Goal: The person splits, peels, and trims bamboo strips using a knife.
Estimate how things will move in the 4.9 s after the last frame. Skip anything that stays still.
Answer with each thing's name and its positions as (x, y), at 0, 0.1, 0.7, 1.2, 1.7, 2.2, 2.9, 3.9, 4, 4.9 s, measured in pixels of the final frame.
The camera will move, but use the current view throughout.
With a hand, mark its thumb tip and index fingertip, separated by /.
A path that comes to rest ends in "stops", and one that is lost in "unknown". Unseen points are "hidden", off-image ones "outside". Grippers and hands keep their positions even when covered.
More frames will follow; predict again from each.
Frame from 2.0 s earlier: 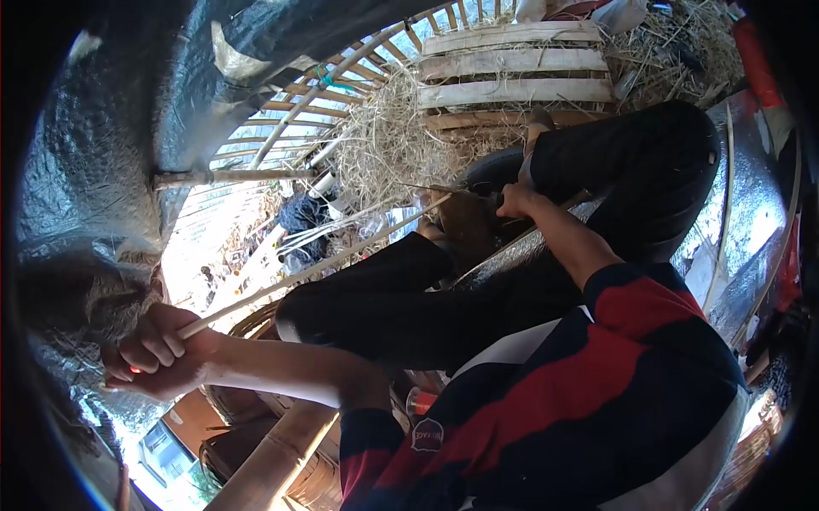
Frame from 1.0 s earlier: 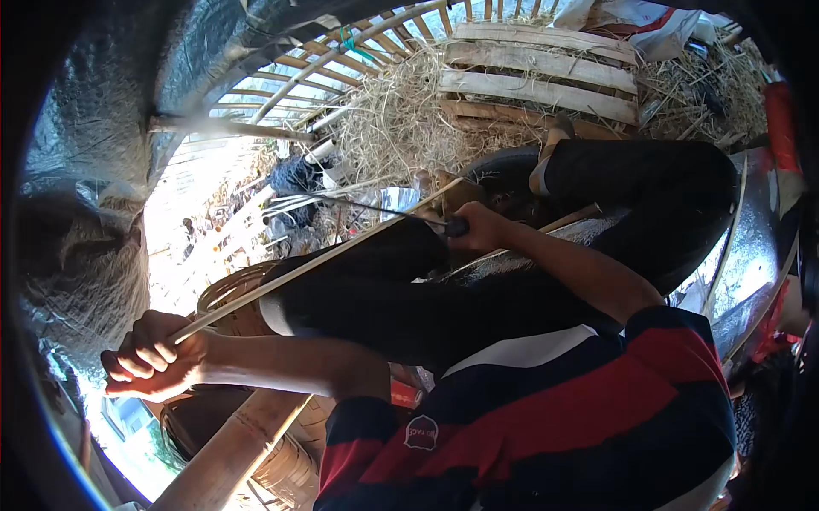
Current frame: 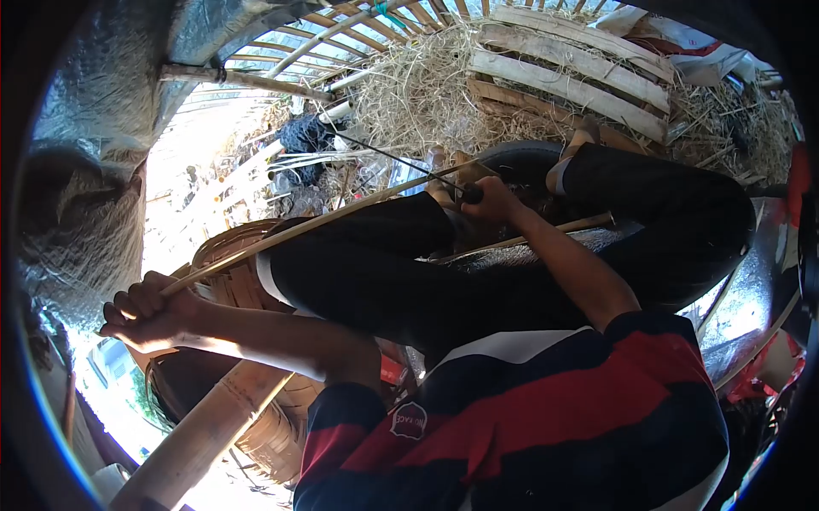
long flat bamboo strip: (314, 224) (315, 224) (315, 211) (313, 214) (314, 213) (314, 206) (320, 210) stops
long knife with black handle: (409, 165) (409, 163) (411, 160) (409, 148) (350, 180) (419, 151) (449, 134) (456, 147) (434, 148) (428, 165)
left hand: (100, 333)/(129, 321) (96, 334)/(125, 322) (100, 317)/(128, 313) (93, 315)/(123, 313) (88, 304)/(119, 302) (80, 297)/(113, 296) (98, 307)/(126, 303) (97, 317)/(125, 309) (98, 312)/(123, 300) (111, 326)/(135, 315)
right hand: (463, 210)/(470, 205) (464, 208)/(471, 202) (461, 207)/(471, 204) (458, 195)/(462, 186) (426, 214)/(428, 200) (467, 190)/(475, 180) (478, 183)/(492, 186) (485, 191)/(497, 186) (459, 193)/(468, 188) (459, 199)/(471, 193)

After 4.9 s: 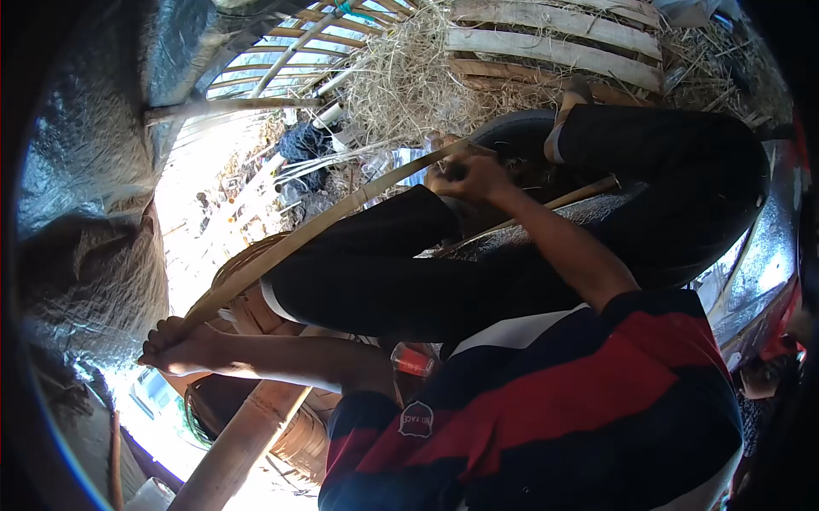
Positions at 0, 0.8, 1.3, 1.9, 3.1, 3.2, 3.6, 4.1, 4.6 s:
long flat bamboo strip: (314, 226) (308, 224) (304, 266) (323, 272) (321, 272) (321, 274) (314, 279) (325, 268) (329, 266)
long knife with black handle: (416, 156) (383, 154) (387, 157) (397, 165) (453, 154) (452, 151) (396, 154) (415, 151) (389, 179)
left hand: (138, 366)/(158, 352) (136, 361)/(159, 348) (137, 387)/(159, 383) (159, 408)/(182, 400) (158, 406)/(182, 402) (156, 405)/(182, 403) (160, 401)/(187, 396) (167, 402)/(192, 395) (171, 403)/(194, 394)
right hand: (453, 185)/(466, 176) (430, 194)/(441, 187) (436, 199)/(451, 194) (448, 202)/(460, 196) (492, 186)/(505, 177) (487, 185)/(500, 178) (445, 187)/(460, 179) (469, 191)/(481, 182) (454, 209)/(463, 191)

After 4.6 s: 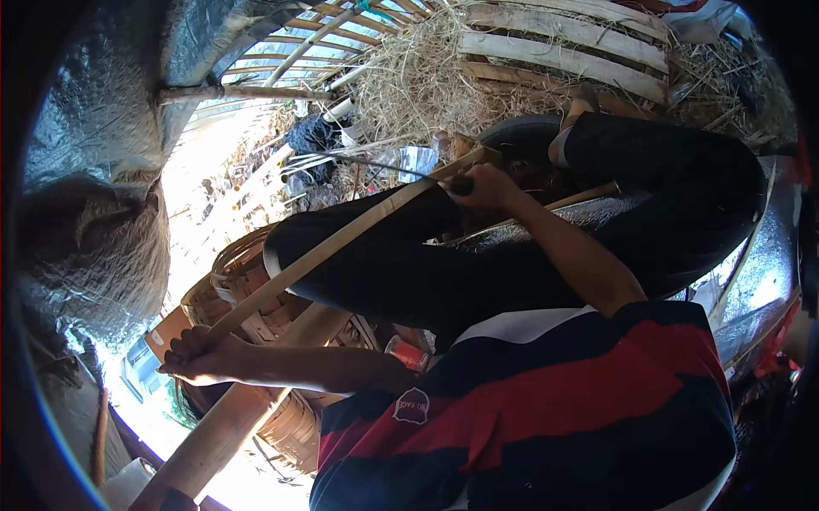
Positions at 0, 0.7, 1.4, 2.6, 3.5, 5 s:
long flat bamboo strip: (333, 244) (295, 248) (252, 182) (201, 195) (352, 185) (256, 148)
long knife with black handle: (397, 169) (477, 144) (462, 107) (438, 127) (294, 156) (455, 42)
left hand: (161, 368)/(185, 361) (130, 324)/(142, 309) (184, 166)/(223, 172) (166, 198)/(191, 190) (309, 136)/(330, 120) (242, 168)/(317, 160)
right hand: (458, 201)/(467, 186) (507, 170)/(518, 163) (495, 149)/(509, 156) (483, 170)/(499, 170) (382, 252)/(392, 246) (503, 151)/(519, 156)

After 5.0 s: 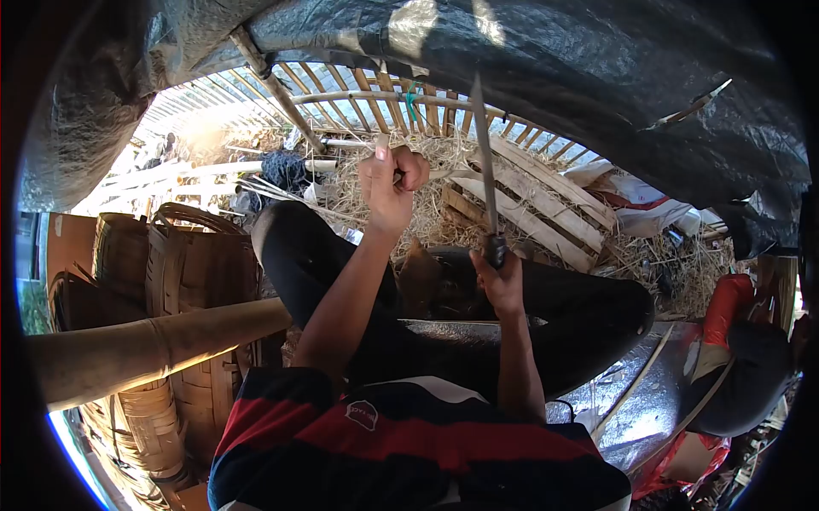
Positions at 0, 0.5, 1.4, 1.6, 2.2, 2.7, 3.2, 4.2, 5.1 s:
long flat bamboo strip: (383, 147) (363, 179) (428, 239) (418, 203) (411, 145) (412, 116) (388, 93) (461, 126) (459, 128)
long knife with black handle: (486, 172) (426, 168) (386, 141) (376, 128) (412, 87) (426, 67) (488, 84) (424, 108) (404, 112)
left hand: (371, 150)/(404, 185) (309, 165)/(361, 136) (334, 308)/(375, 230) (428, 174)/(369, 125) (427, 119)/(407, 83) (454, 118)/(444, 94) (200, 40)/(277, 45) (362, 86)/(399, 111) (361, 85)/(386, 118)
right hand: (476, 254)/(484, 263) (438, 270)/(447, 265) (418, 259)/(421, 232) (416, 233)/(423, 217) (428, 193)/(432, 188) (434, 173)/(442, 176) (480, 155)/(479, 161) (438, 214)/(445, 194) (435, 205)/(439, 201)

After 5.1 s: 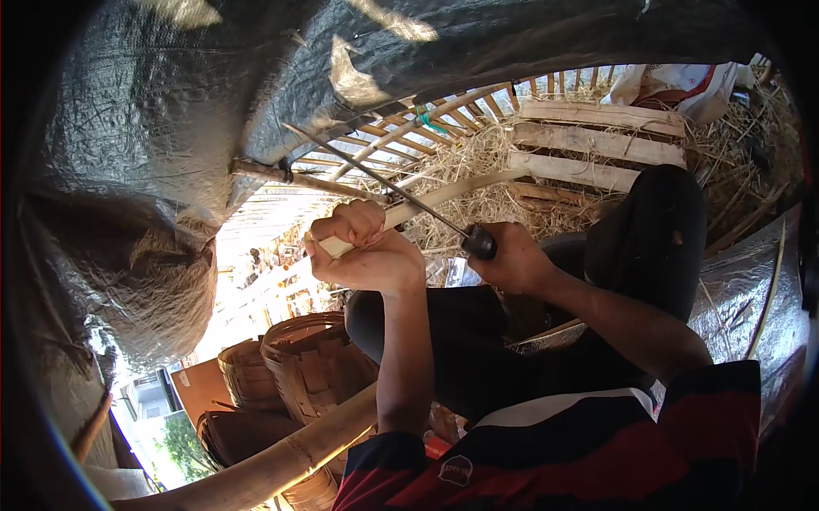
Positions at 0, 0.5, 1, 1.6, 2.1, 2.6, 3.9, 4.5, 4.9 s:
long flat bamboo strip: (429, 199) (431, 199) (428, 202) (418, 210) (389, 227) (365, 244) (373, 235) (404, 211) (438, 204)
long knife with black handle: (390, 187) (403, 183) (403, 190) (394, 184) (340, 160) (443, 180) (524, 182) (539, 196) (539, 205)
left hand: (305, 239)/(350, 246) (298, 238)/(341, 245) (297, 237)/(341, 245) (301, 238)/(344, 246) (297, 230)/(337, 238) (299, 235)/(335, 238) (300, 227)/(339, 232) (291, 224)/(328, 228) (301, 211)/(340, 219)
right hand: (473, 261)/(477, 249) (475, 250)/(476, 241) (472, 254)/(472, 245) (477, 252)/(482, 239) (437, 229)/(447, 213) (502, 240)/(509, 236) (555, 219)/(565, 223) (557, 233)/(565, 233) (553, 243)/(555, 234)

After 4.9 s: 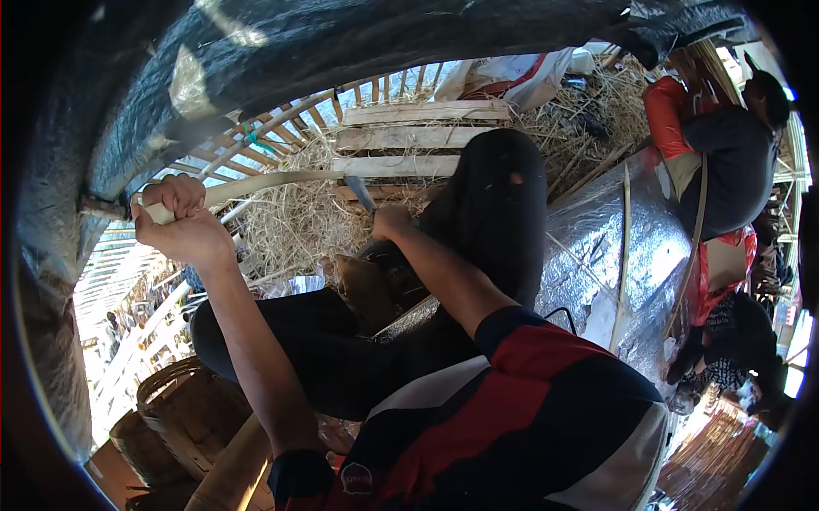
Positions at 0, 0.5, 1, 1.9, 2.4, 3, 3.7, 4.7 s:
long flat bamboo strip: (256, 183) (276, 170) (279, 157) (259, 165) (243, 153) (221, 163) (278, 196) (329, 152)
long knife with black handle: (363, 198) (332, 238) hidden hidden hidden hidden hidden hidden
left hand: (135, 204)/(169, 209) (137, 191)/(180, 193) (147, 172)/(193, 176) (139, 187)/(167, 157) (128, 166)/(134, 151) (124, 171)/(139, 156) (349, 121)/(357, 134) (404, 75)/(407, 72)
right hand: (383, 231)/(384, 223) (339, 269)/(337, 259) (333, 282)/(333, 279) (333, 295)/(330, 286) (333, 292)/(329, 281) (338, 290)/(332, 262) (350, 288)/(352, 262) (368, 275)/(379, 263)

